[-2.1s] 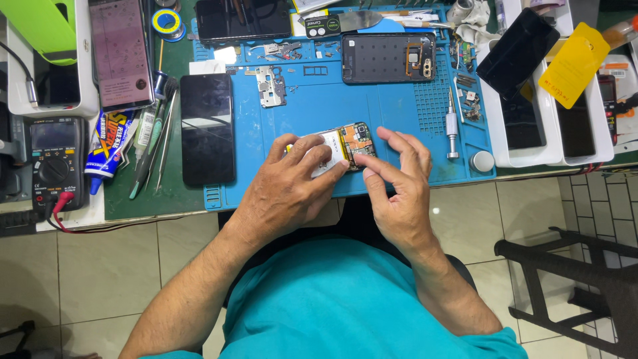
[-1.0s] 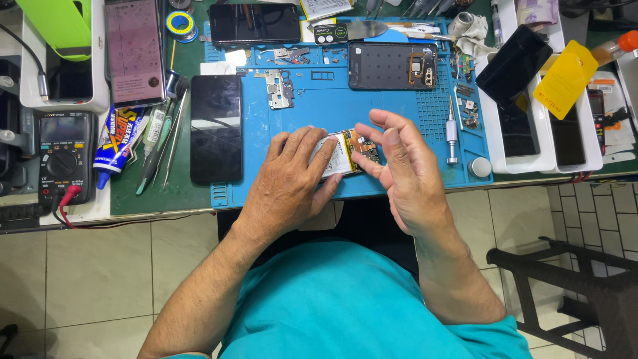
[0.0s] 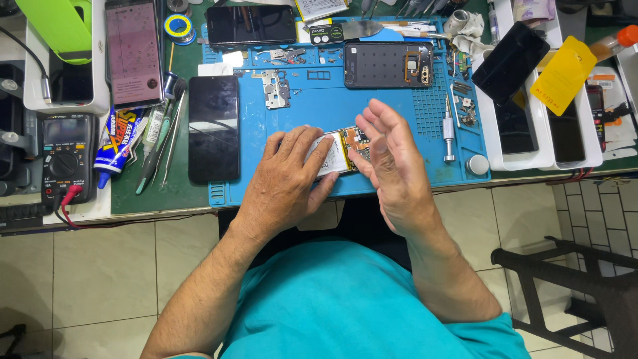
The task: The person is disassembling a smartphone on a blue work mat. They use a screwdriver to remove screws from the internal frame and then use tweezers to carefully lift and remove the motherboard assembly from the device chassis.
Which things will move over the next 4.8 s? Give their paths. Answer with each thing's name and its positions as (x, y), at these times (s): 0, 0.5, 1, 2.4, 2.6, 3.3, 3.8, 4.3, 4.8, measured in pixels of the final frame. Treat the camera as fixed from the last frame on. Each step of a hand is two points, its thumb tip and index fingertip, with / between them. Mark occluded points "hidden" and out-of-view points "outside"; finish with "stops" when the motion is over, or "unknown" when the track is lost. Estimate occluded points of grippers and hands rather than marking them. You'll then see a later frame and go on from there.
metal tweezers: (173, 138) (173, 138) (173, 138) (173, 138) (173, 138) (173, 138) (173, 138) (177, 126) (302, 140)
left hand: (334, 171)/(330, 138) (333, 171)/(336, 138) (341, 172)/(353, 150) (340, 176)/(354, 164) (340, 175)/(356, 161) (330, 173)/(328, 123) (294, 153)/(284, 129) (170, 162)/(159, 172) (264, 174)/(257, 185)
right hand: (375, 138)/(372, 103) (421, 113)/(393, 104) (436, 128)/(405, 117) (426, 143)/(428, 129) (465, 138)/(472, 125) (419, 122)/(423, 110) (385, 121)/(389, 109) (388, 120)/(388, 110) (378, 151)/(374, 134)

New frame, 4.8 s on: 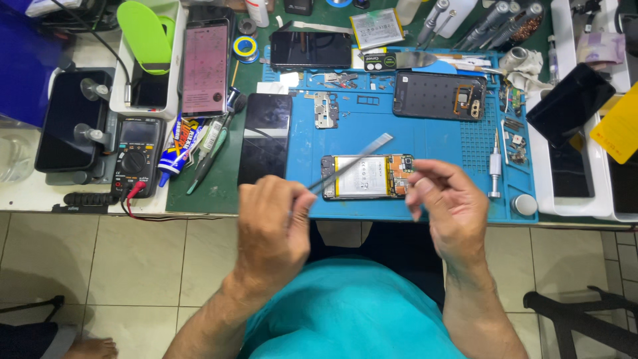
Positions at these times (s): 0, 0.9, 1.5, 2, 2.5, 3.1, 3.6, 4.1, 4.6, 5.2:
metal tweezers: (349, 165) (476, 228) (469, 226) (463, 232) (445, 244) (432, 246) (446, 243) (430, 247) (430, 246) (458, 236)
left hand: (312, 194)/(303, 204) (375, 191)/(364, 176) (381, 195)/(381, 150) (382, 193)/(383, 146) (381, 196)/(379, 145) (382, 196)/(381, 145) (381, 197)/(383, 148) (400, 204)/(404, 149) (404, 193)/(414, 146) (405, 192)/(413, 145)
right hand: (422, 183)/(419, 165) (447, 217)/(451, 208) (442, 212)/(443, 206) (437, 215)/(439, 209) (424, 224)/(427, 218) (419, 225)/(417, 222) (429, 224)/(428, 216) (417, 228)/(418, 222) (418, 227)/(419, 221) (441, 219)/(442, 206)

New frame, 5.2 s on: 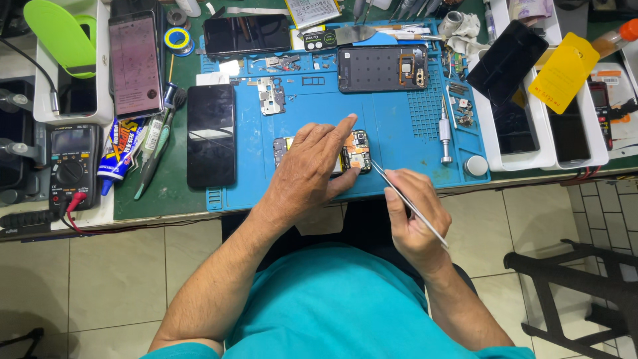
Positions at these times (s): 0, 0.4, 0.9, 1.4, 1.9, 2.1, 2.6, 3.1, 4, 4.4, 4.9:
metal tweezers: (410, 203) (427, 165) (422, 163) (412, 177) (389, 202) (389, 203) (388, 207) (389, 207) (405, 189) (392, 204) (399, 198)
right hand: (389, 188)/(388, 175) (396, 157)/(390, 152) (393, 155)/(386, 150) (383, 163)/(379, 156) (369, 178)/(369, 171) (370, 181)/(368, 173) (369, 182)/(366, 175) (371, 183)/(368, 176) (381, 173)/(378, 165) (370, 181)/(369, 173) (377, 178)/(375, 168)

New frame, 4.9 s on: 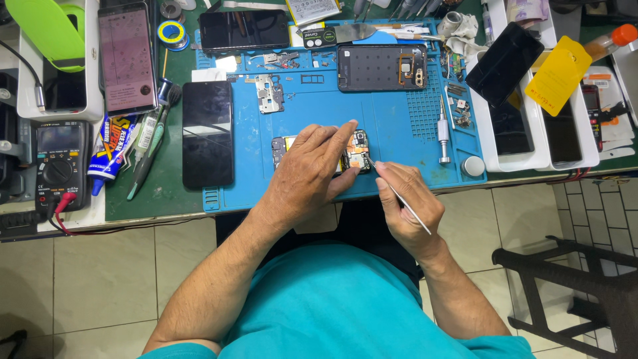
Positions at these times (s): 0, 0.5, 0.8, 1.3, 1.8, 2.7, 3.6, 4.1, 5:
phone motherboard with copper shields: (357, 151) (357, 151) (357, 151) (357, 151) (357, 151) (355, 150) (360, 144) (335, 134) (285, 146)
metal tweezers: (402, 199) (451, 158) (425, 144) (438, 134) (411, 141) hidden (412, 133) stops
left hand: (356, 164)/(353, 124) (358, 163)/(356, 129) (358, 163)/(357, 130) (357, 161)/(355, 130) (357, 161)/(355, 128) (351, 163)/(348, 119) (277, 151)/(293, 107) (241, 179)/(250, 151) (282, 185)/(254, 132)
right hand: (379, 180)/(377, 170) (425, 150)/(409, 154) (405, 142)/(406, 162) (410, 136)/(402, 155) (404, 133)/(426, 151) (358, 179)/(361, 118) (366, 170)/(362, 109) (340, 163)/(329, 103) (293, 174)/(261, 110)

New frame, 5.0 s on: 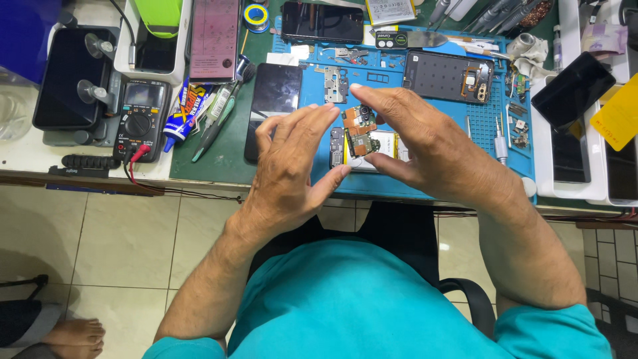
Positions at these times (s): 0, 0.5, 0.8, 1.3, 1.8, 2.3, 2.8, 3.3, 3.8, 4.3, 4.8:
phone motherboard with copper shields: (361, 131) (403, 140) (411, 147) stops
silver precision screwdriver: (500, 147) (500, 147) (500, 147) (503, 143) (496, 143) (463, 143) (451, 140) (454, 133) (457, 133) (461, 137) (462, 139)
left hand: (347, 168)/(337, 112) (356, 154)/(360, 112) (351, 176)/(357, 118) (354, 170)/(362, 118) (361, 169)/(365, 115) (369, 178)/(358, 122) (363, 173)/(352, 120) (362, 164)/(351, 116) (366, 167)/(354, 120) (321, 139)/(315, 115) (213, 94)/(226, 63)
right hand: (365, 158)/(357, 90) (401, 168)/(402, 100) (405, 180)/(423, 103) (500, 157)/(500, 139) (494, 148)/(505, 137) (458, 144)/(467, 130) (446, 137)/(473, 106) (455, 126)/(492, 93) (454, 132)/(492, 97) (460, 135)/(495, 104) (465, 139)/(495, 107)

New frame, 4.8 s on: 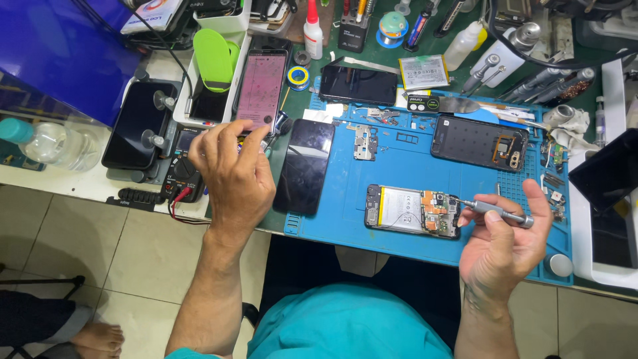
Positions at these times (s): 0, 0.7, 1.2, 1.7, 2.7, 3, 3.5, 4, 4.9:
silver precision screwdriver: (490, 210) (496, 212) (495, 212) (493, 213) (492, 212) (491, 211) (492, 210) (494, 212) (501, 221)
left hand: (254, 154)/(268, 129) (236, 104)/(264, 78) (220, 91)/(255, 58) (256, 88)/(257, 73) (238, 75)/(242, 73) (228, 85)/(242, 78) (248, 101)/(249, 82) (398, 240)/(405, 192) (392, 224)/(400, 179)
right hand: (493, 214)/(527, 183) (496, 214)/(527, 182) (497, 215)/(524, 183) (494, 214)/(523, 182) (495, 213)/(521, 182) (494, 213)/(520, 181) (488, 209)/(525, 181) (495, 205)/(527, 183) (493, 219)/(536, 194)

